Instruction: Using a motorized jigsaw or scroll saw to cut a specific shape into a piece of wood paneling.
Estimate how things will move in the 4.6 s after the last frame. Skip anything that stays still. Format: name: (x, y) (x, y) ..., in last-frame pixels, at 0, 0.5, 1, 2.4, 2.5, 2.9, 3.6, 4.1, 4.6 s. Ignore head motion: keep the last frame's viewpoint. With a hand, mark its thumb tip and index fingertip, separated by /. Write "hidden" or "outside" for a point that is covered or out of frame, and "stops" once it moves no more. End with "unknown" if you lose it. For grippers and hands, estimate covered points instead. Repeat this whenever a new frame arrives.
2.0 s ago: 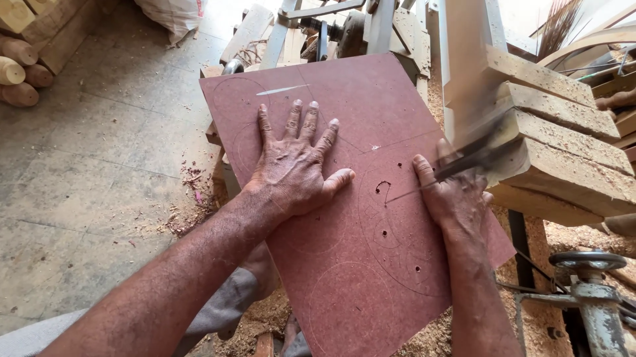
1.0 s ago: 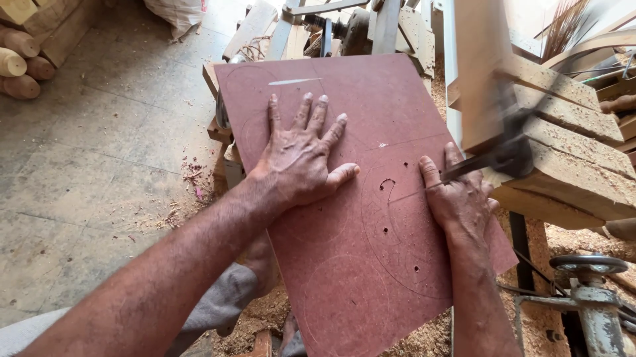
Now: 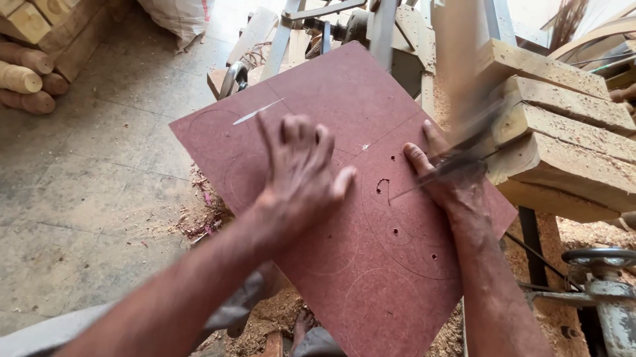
reddish-brown wood panel: (353, 190) (346, 192) (348, 191) (338, 216) (338, 217) (338, 217) (338, 221) stops
left hand: (355, 173)/(324, 126) (399, 178)/(422, 105) (398, 175)/(412, 94) (361, 161)/(323, 106) (358, 162)/(318, 107) (355, 166)/(344, 122) (344, 175)/(330, 128) (341, 188)/(321, 135) (336, 189)/(315, 135)
right hand: (405, 149)/(430, 124) (414, 155)/(455, 134) (399, 275)/(429, 247) (453, 218)/(462, 201) (454, 213)/(465, 199) (438, 209)/(465, 193) (436, 195)/(459, 177) (440, 178)/(470, 168) (437, 179)/(466, 169)

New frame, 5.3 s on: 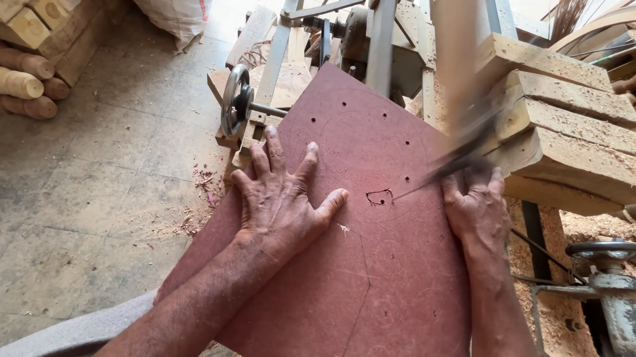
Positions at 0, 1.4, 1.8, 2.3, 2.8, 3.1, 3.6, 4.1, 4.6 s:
reddish-brown wood panel: (345, 233) (360, 233) (362, 233) (363, 231) (364, 229) (365, 227) stops
left hand: (343, 199)/(313, 145) (342, 221)/(303, 164) (343, 224)/(300, 168) (345, 226)/(299, 171) (345, 227)/(294, 172) stops
right hand: (445, 174)/(468, 160) (427, 159)/(466, 135) (417, 162)/(448, 134) (419, 140)/(440, 117) (414, 134)/(431, 109) (408, 128)/(426, 104) (404, 127)/(422, 102) stops

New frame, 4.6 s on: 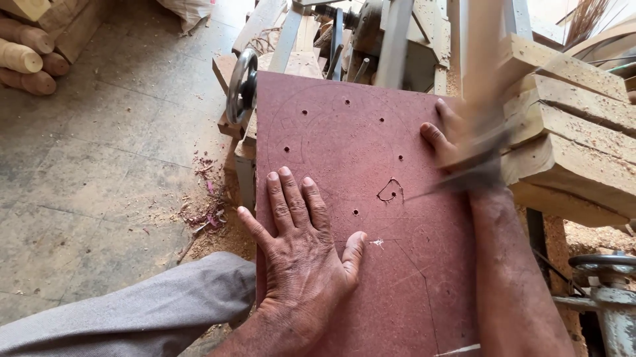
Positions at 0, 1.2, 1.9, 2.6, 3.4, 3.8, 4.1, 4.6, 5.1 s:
reddish-brown wood panel: (376, 232) (408, 242) (410, 237) (427, 233) (418, 230) (418, 227) stops
left hand: (360, 234)/(306, 175) (406, 291)/(343, 227) (411, 298)/(349, 232) (381, 233)/(326, 159) (380, 185)/(353, 107) (387, 176)/(348, 99) (385, 170)/(344, 98) stops
right hand: (423, 130)/(443, 107) (426, 124)/(436, 91) (401, 123)/(408, 88) (469, 88)/(450, 79) (484, 269)/(542, 254) (484, 266)/(530, 261) (483, 264)/(528, 256) stops

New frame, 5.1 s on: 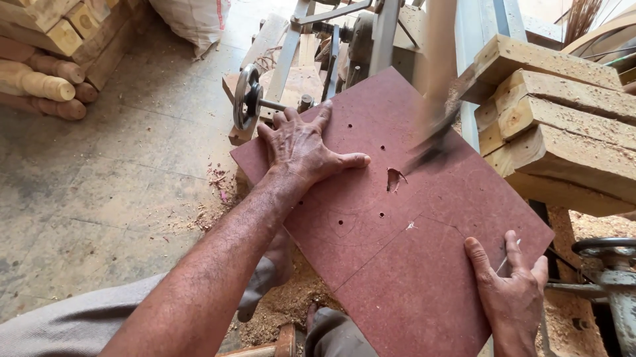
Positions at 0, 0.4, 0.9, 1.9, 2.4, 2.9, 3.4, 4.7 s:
reddish-brown wood panel: (400, 215) (400, 214) (402, 213) (403, 211) (405, 211) (404, 212) (404, 214) (413, 203)
left hand: (366, 166)/(326, 107) (365, 165)/(326, 106) (365, 164)/(325, 105) (368, 165)/(325, 104) (366, 165)/(322, 105) (339, 210)/(280, 152) (348, 152)/(317, 95) (348, 165)/(301, 118)
right hand: (467, 243)/(512, 236) (468, 242)/(512, 236) (470, 241)/(516, 231) (474, 237)/(515, 229) (475, 237)/(515, 228) (437, 241)/(472, 213) (433, 245)/(449, 215) (456, 229)/(468, 202)

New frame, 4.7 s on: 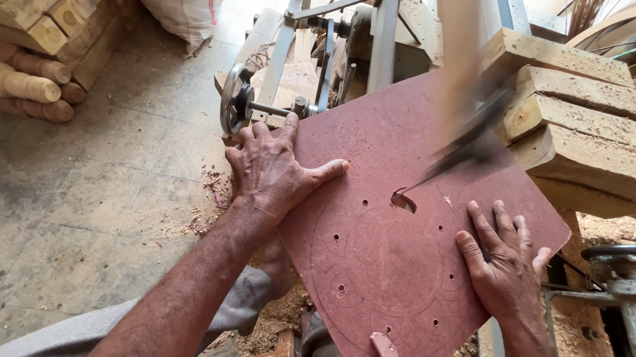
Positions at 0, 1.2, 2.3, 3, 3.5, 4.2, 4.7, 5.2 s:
reddish-brown wood panel: (415, 211) (414, 211) (415, 211) (416, 207) (415, 206) (403, 210) (399, 223) (394, 228)
left hand: (346, 173)/(296, 122) (344, 176)/(288, 126) (344, 174)/(293, 125) (346, 169)/(295, 115) (348, 165)/(297, 105) (342, 164)/(297, 101) (343, 162)/(312, 102) (346, 161)/(330, 97)
right hand: (459, 237)/(472, 208) (459, 236)/(471, 207) (458, 236)/(471, 206) (458, 234)/(471, 207) (457, 235)/(472, 207) (481, 203)/(516, 169) (489, 238)/(519, 202) (496, 263)/(528, 232)

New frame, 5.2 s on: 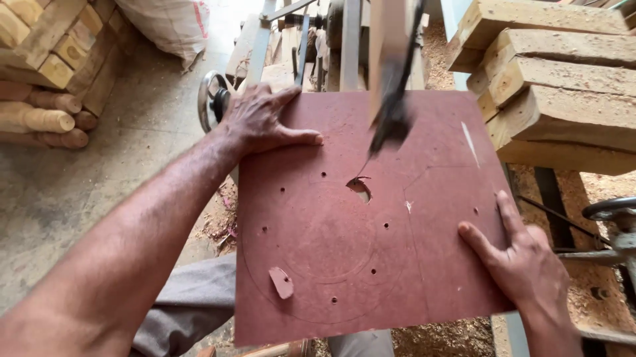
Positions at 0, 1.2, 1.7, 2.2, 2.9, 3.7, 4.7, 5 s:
reddish-brown wood panel: (371, 208) (375, 209) (363, 214) (355, 224) (331, 210) (323, 207) (344, 201) (345, 202)
left hand: (313, 149)/(296, 91) (336, 99)/(296, 85) (360, 105)/(328, 94) (298, 105)/(276, 96) (263, 163)/(231, 127) (289, 132)/(279, 92) (319, 168)/(276, 105) (320, 171)/(269, 111)

